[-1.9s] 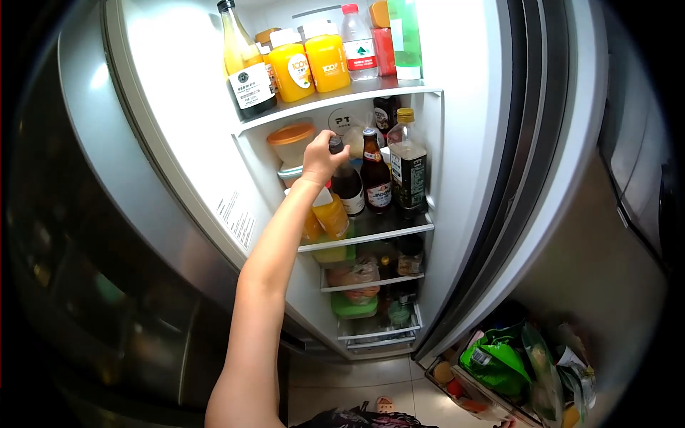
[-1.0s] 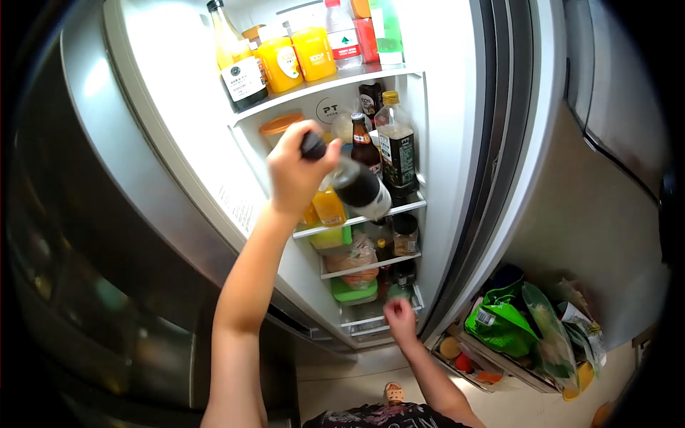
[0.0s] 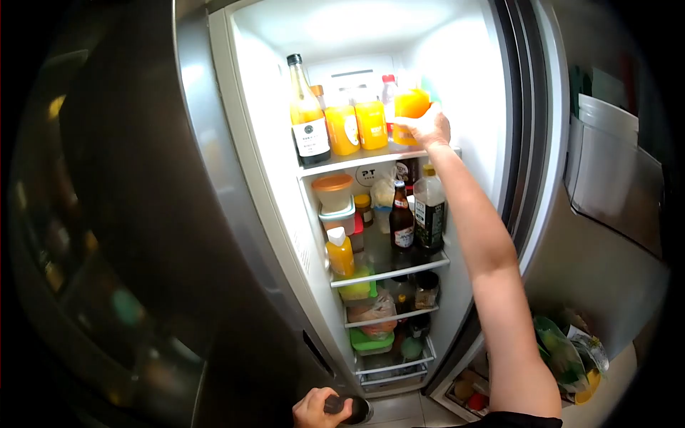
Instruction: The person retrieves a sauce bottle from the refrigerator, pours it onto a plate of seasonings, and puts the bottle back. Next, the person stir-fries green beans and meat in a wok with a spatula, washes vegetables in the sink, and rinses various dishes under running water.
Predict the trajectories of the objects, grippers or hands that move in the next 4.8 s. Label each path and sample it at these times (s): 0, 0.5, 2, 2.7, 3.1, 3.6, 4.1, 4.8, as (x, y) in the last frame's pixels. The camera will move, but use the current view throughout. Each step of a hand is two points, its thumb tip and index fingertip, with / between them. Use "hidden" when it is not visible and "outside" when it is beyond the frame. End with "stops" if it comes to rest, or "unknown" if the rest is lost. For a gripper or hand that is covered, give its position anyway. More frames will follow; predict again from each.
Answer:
dark sauce bottle with black cap: (350, 409) (350, 407) (351, 415) outside hidden hidden hidden (648, 253)
right hand: (397, 123)/(423, 105) (385, 152)/(394, 149) (383, 198)/(388, 186) outside unknown

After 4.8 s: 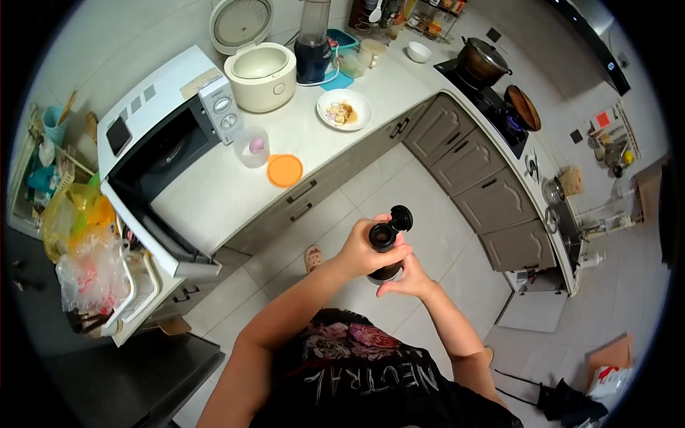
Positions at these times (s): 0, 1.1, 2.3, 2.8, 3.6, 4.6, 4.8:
dark sauce bottle with black cap: (384, 257) (387, 121) (385, 117) (384, 115) (370, 110) outside hidden
left hand: (408, 250)/(396, 250) (309, 191)/(307, 190) (312, 179)/(312, 180) (312, 180)/(311, 181) (323, 188)/(320, 187) unknown
right hand: (377, 290)/(386, 237) (397, 139)/(396, 122) (396, 133)/(394, 116) (395, 131)/(393, 115) (376, 131)/(368, 111) outside outside

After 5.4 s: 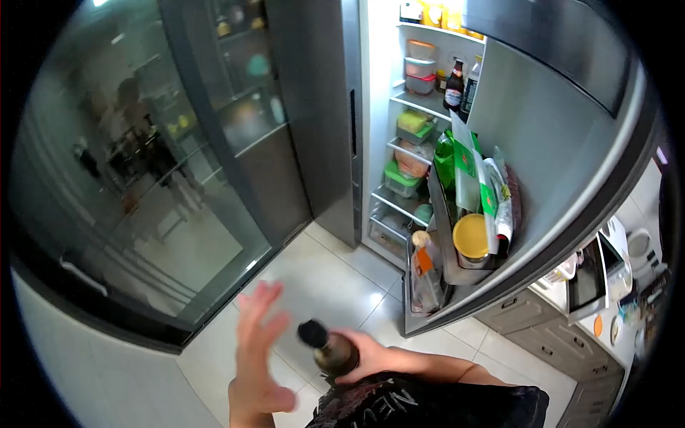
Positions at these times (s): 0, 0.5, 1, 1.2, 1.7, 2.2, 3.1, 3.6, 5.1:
dark sauce bottle with black cap: (333, 351) (352, 210) (392, 116) (416, 93) (441, 84) stops
steel refrigerator door: (546, 150) (546, 150) (546, 150) (546, 150) (546, 150) (546, 150) (546, 150) (546, 150) (480, 165)
left hand: (304, 392)/(288, 308) (268, 220)/(270, 211) (272, 194)/(273, 198) (274, 188)/(275, 191) (294, 182)/(292, 188) (302, 185)/(301, 191) (298, 209)/(296, 213) (298, 195)/(296, 198) (304, 259)/(307, 259)
right hand: (339, 378)/(329, 331) (332, 210)/(352, 187) (367, 109)/(391, 100) (389, 87)/(411, 83) (421, 81)/(441, 79) (426, 86)/(441, 77) (451, 63)/(462, 60) (393, 107)/(396, 105) (380, 306)/(388, 293)

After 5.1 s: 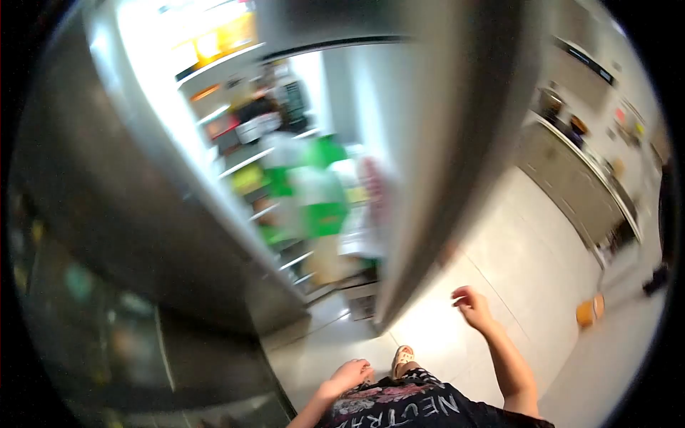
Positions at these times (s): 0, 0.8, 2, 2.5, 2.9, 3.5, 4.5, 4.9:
steel refrigerator door: (396, 150) (393, 120) hidden hidden hidden hidden hidden hidden
round wooden lid: (578, 124) (578, 124) (578, 124) (578, 124) (578, 124) (584, 126) (625, 197) (620, 178)
left hand: (372, 370)/(367, 367) (498, 261)/(490, 260) (535, 138)/(534, 140) (555, 123)/(555, 124) (571, 122)/(568, 120) (580, 129)/(578, 129) (582, 132)/(581, 133) (584, 131)/(582, 133)
right hand: (464, 306)/(457, 296) (535, 267)/(533, 266) (568, 169)/(567, 169) (580, 144)/(579, 143) (590, 129)/(590, 131) (587, 127)/(588, 127) (624, 205)/(625, 207) (599, 165)/(598, 167)

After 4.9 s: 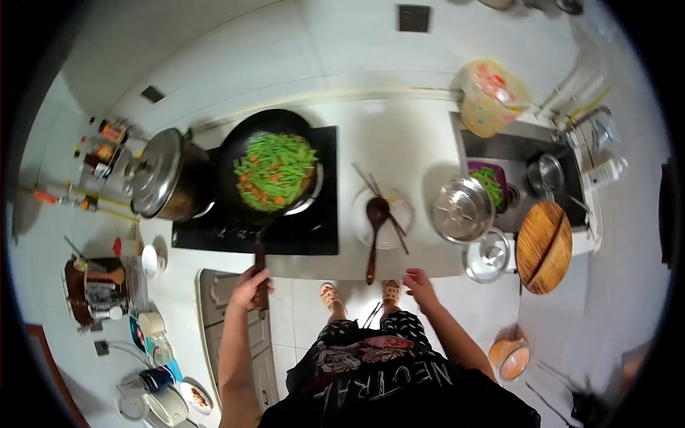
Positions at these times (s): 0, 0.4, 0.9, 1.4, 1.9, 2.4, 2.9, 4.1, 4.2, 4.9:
black wok with green beans and meat: (269, 166) (251, 170) (246, 173) (244, 168) (244, 166) (253, 169) (244, 171) (263, 169) stops
dark wooden spatula: (376, 232) (357, 246) (272, 211) (317, 135) (285, 170) (256, 199) (289, 183) (295, 166) stops
left hand: (267, 269)/(268, 270) (257, 272)/(258, 272) (249, 277)/(249, 280) (243, 275)/(246, 276) (246, 274)/(247, 275) (257, 274)/(259, 273) (246, 273)/(250, 272) (236, 234)/(231, 227) stops
right hand: (410, 276)/(411, 270) (352, 277)/(353, 276) (265, 226)/(267, 217) (299, 139)/(309, 143) (284, 183)/(275, 169) (251, 213)/(251, 205) (288, 189)/(283, 181) (281, 206)/(285, 200) stops

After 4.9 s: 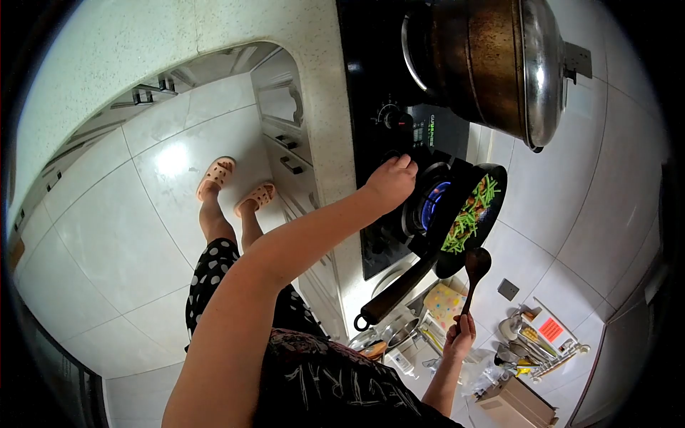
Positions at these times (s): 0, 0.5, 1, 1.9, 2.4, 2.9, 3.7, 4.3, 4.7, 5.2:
dark wooden spatula: (472, 285) (497, 261) (488, 234) (495, 281) (480, 257) (472, 263) (502, 233) (479, 289) (476, 273) (505, 260)
left hand: (400, 183)/(409, 173) (417, 293)/(413, 254) (418, 312)/(412, 285) (407, 307)/(407, 276) (409, 311)/(411, 281) (410, 314)/(407, 288) (414, 312)/(413, 283) (402, 308)/(402, 281) (412, 318)/(406, 293) (404, 310)/(399, 286)
right hand: (465, 316)/(465, 310) (495, 288)/(494, 283) (486, 266)/(493, 255) (495, 296)/(492, 296) (465, 281)/(477, 269) (454, 292)/(467, 274) (488, 262)/(496, 243) (471, 315)/(472, 306) (463, 292)/(468, 284) (481, 287)/(489, 274)

